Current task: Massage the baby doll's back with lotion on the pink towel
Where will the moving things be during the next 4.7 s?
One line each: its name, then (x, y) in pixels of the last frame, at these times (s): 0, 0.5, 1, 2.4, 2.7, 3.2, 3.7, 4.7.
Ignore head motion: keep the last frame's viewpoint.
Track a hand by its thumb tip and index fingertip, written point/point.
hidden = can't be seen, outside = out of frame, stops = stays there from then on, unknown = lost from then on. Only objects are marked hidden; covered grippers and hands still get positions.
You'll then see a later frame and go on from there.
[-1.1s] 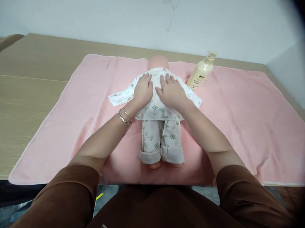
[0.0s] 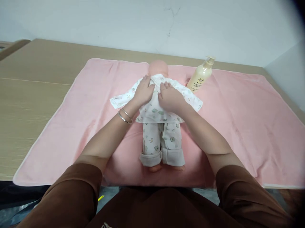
left hand: (153, 86)/(154, 77) (156, 86)/(154, 79) (156, 86)/(153, 84) (155, 85)/(153, 83) (160, 92)/(154, 82) (156, 85)/(152, 82) (156, 88)/(157, 83) (159, 90)/(158, 89)
right hand: (160, 94)/(162, 83) (160, 90)/(162, 85) (161, 89)/(163, 87) (157, 92)/(159, 84) (162, 83)/(164, 80) (163, 83)/(162, 85) (164, 89)/(163, 84) (163, 87)/(163, 81)

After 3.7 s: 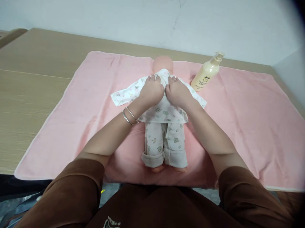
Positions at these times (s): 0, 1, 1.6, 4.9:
right hand: (168, 85)/(167, 81) (166, 84)/(166, 78) (162, 89)/(163, 78) (210, 59)/(208, 49)

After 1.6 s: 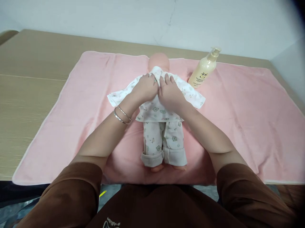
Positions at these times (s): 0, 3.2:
right hand: (158, 88)/(160, 76) (206, 55)/(205, 45)

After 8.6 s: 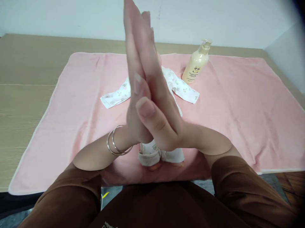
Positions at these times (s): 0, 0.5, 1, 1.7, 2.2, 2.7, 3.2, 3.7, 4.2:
baby doll in white patterned pajamas: (164, 95) (164, 95) (164, 95) (154, 106) stops
right hand: (134, 108)/(114, 30) (174, 72)/(151, 14) (152, 52)/(129, 48) (148, 84)/(152, 72) (145, 90)/(142, 80) (148, 88)/(146, 82) (156, 77)/(160, 77) (156, 76)/(159, 77) (155, 76)/(158, 71)

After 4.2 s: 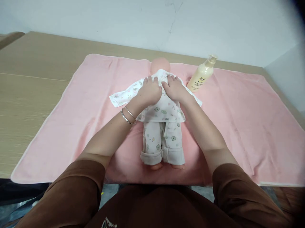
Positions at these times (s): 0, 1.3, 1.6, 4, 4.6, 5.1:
left hand: (159, 88)/(158, 80) (159, 86)/(158, 81) (154, 82)/(156, 84) unknown
right hand: (164, 81)/(166, 77) (164, 81)/(164, 80) (160, 87)/(162, 84) (166, 81)/(165, 82) (166, 80)/(165, 84) (163, 84)/(163, 84)

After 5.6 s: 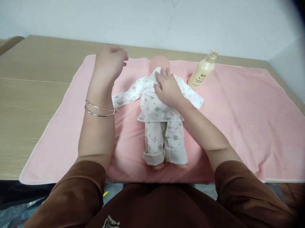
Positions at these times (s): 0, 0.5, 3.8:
left hand: (123, 54)/(128, 58) (128, 50)/(129, 53) (166, 35)/(176, 41)
right hand: (156, 83)/(155, 74) (153, 84)/(151, 72) (195, 38)/(203, 51)

